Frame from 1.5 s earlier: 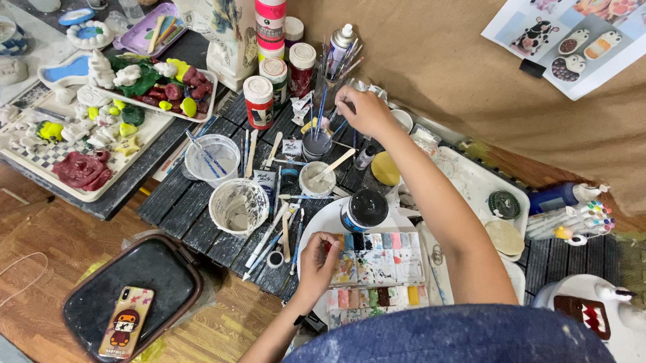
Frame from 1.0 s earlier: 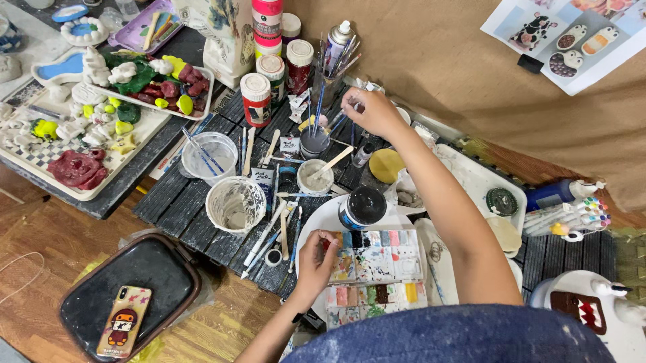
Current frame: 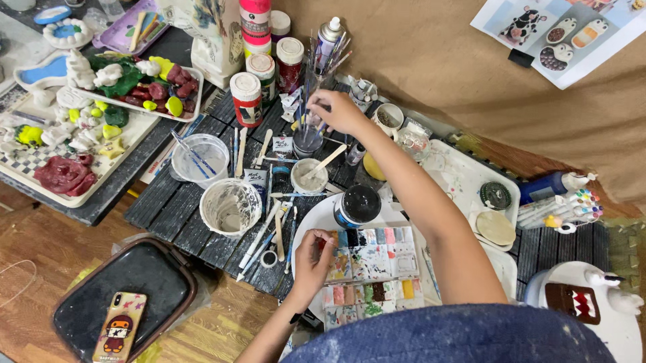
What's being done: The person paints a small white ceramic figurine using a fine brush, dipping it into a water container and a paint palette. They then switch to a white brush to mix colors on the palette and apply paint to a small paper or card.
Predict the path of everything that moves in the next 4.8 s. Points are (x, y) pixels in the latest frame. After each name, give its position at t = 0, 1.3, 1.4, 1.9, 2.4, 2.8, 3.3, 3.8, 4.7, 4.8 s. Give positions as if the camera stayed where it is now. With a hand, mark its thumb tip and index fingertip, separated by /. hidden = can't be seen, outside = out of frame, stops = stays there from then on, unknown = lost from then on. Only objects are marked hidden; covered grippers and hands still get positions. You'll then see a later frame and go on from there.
fine grey-handled paintbrush: (312, 106) (340, 92) (337, 96) (341, 89) (323, 105) (328, 104) (343, 96) (337, 106) (350, 98) (346, 98)
thin blue paintbrush: (302, 109) (276, 122) stops
right hand: (313, 108)/(311, 107) (338, 93)/(340, 90) (335, 96)/(340, 94) (335, 91)/(342, 88) (313, 111)/(323, 106) (325, 98)/(333, 99) (340, 92)/(345, 94) (337, 101)/(339, 102) (349, 95)/(352, 96) (342, 95)/(347, 96)

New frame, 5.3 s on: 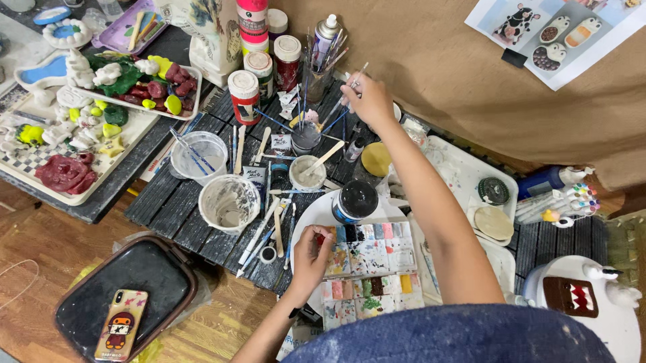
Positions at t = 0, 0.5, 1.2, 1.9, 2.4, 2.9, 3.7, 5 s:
fine grey-handled paintbrush: (345, 93) (321, 115) (326, 106) (334, 100) (332, 103) (323, 116) (329, 102) (337, 106)
right hand: (342, 87)/(347, 89) (314, 120)/(320, 116) (318, 106)/(327, 104) (328, 96)/(334, 97) (326, 98)/(332, 98) (315, 114)/(322, 115) (325, 93)/(331, 95) (340, 105)/(342, 104)

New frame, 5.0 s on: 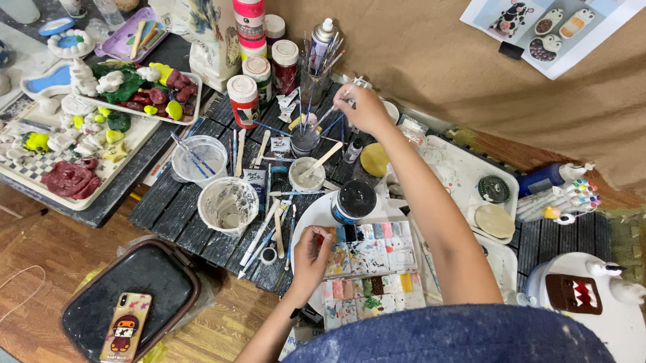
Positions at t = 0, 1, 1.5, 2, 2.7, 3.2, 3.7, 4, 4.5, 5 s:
fine grey-handled paintbrush: (334, 106) (328, 105) (328, 109) (329, 108) (323, 110) (328, 115) (325, 114) (322, 112) (320, 111) (320, 122)
right hand: (337, 105)/(338, 104) (325, 104)/(328, 101) (327, 106)/(327, 104) (326, 107)/(327, 104) (319, 110)/(323, 108) (327, 106)/(329, 106) (324, 107)/(327, 108) (320, 107)/(321, 106) (318, 106)/(320, 105) (318, 119)/(321, 116)

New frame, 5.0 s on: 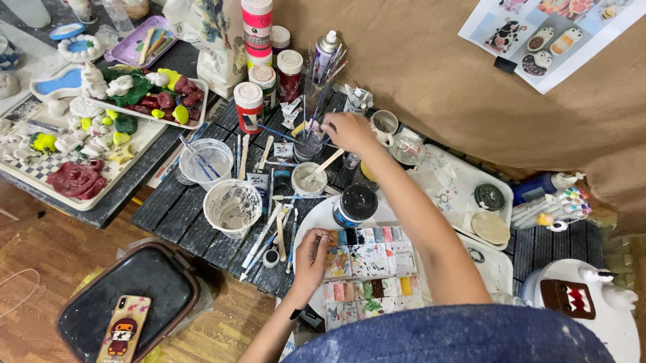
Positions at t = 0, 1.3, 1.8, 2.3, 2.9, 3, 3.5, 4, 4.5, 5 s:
left hand: (326, 237)/(329, 238) (308, 287)/(324, 286) outside outside outside outside outside outside outside (325, 360)/(333, 359)
right hand: (321, 127)/(325, 124) (432, 326)/(431, 319) outside/(440, 325) (465, 360)/(440, 332) (440, 337)/(446, 323) (435, 324)/(438, 312) (427, 301)/(430, 295) (436, 299)/(438, 298) (430, 302)/(430, 299) (414, 316)/(412, 307)

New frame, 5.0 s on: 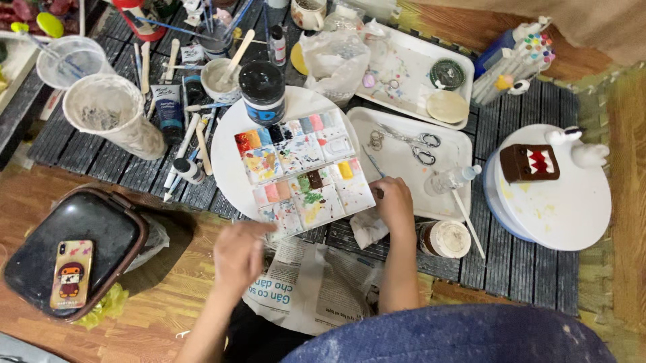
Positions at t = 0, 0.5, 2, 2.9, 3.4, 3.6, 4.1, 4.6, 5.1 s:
white-handled brush: hidden (382, 164) (306, 178) (295, 192) (315, 173) (311, 171) stops
left hand: (264, 234)/(272, 232) (244, 184)/(239, 175) (265, 187)/(248, 163) stops
right hand: (373, 195)/(370, 187) (391, 172)/(393, 170) (286, 178)/(292, 174) (282, 184)/(283, 180) (296, 174)/(303, 172) (293, 172)/(299, 173) stops

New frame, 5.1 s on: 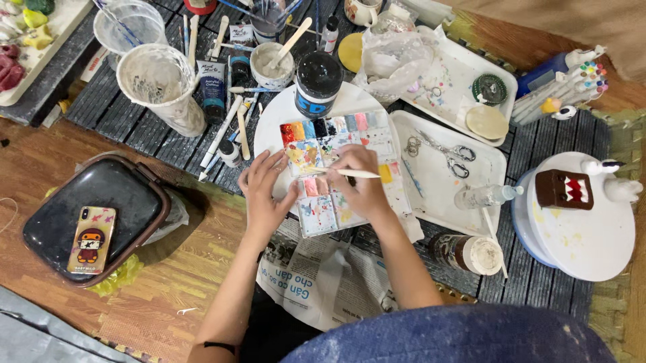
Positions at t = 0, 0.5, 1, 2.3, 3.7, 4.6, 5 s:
white-handled brush: (349, 172) (341, 178) (334, 179) (347, 180) (395, 208) (341, 185) (345, 189)
left hand: (295, 185)/(287, 160) (295, 184)/(286, 159) (295, 184)/(286, 159) (297, 186)/(287, 163) (289, 164)/(296, 159) (272, 208)/(273, 204) (312, 280)/(310, 276)
right hand: (329, 171)/(336, 173) (323, 177)/(328, 173) (319, 178)/(324, 173) (328, 178)/(335, 177) (376, 196)/(383, 197) (324, 184)/(321, 175) (327, 185)/(323, 177)

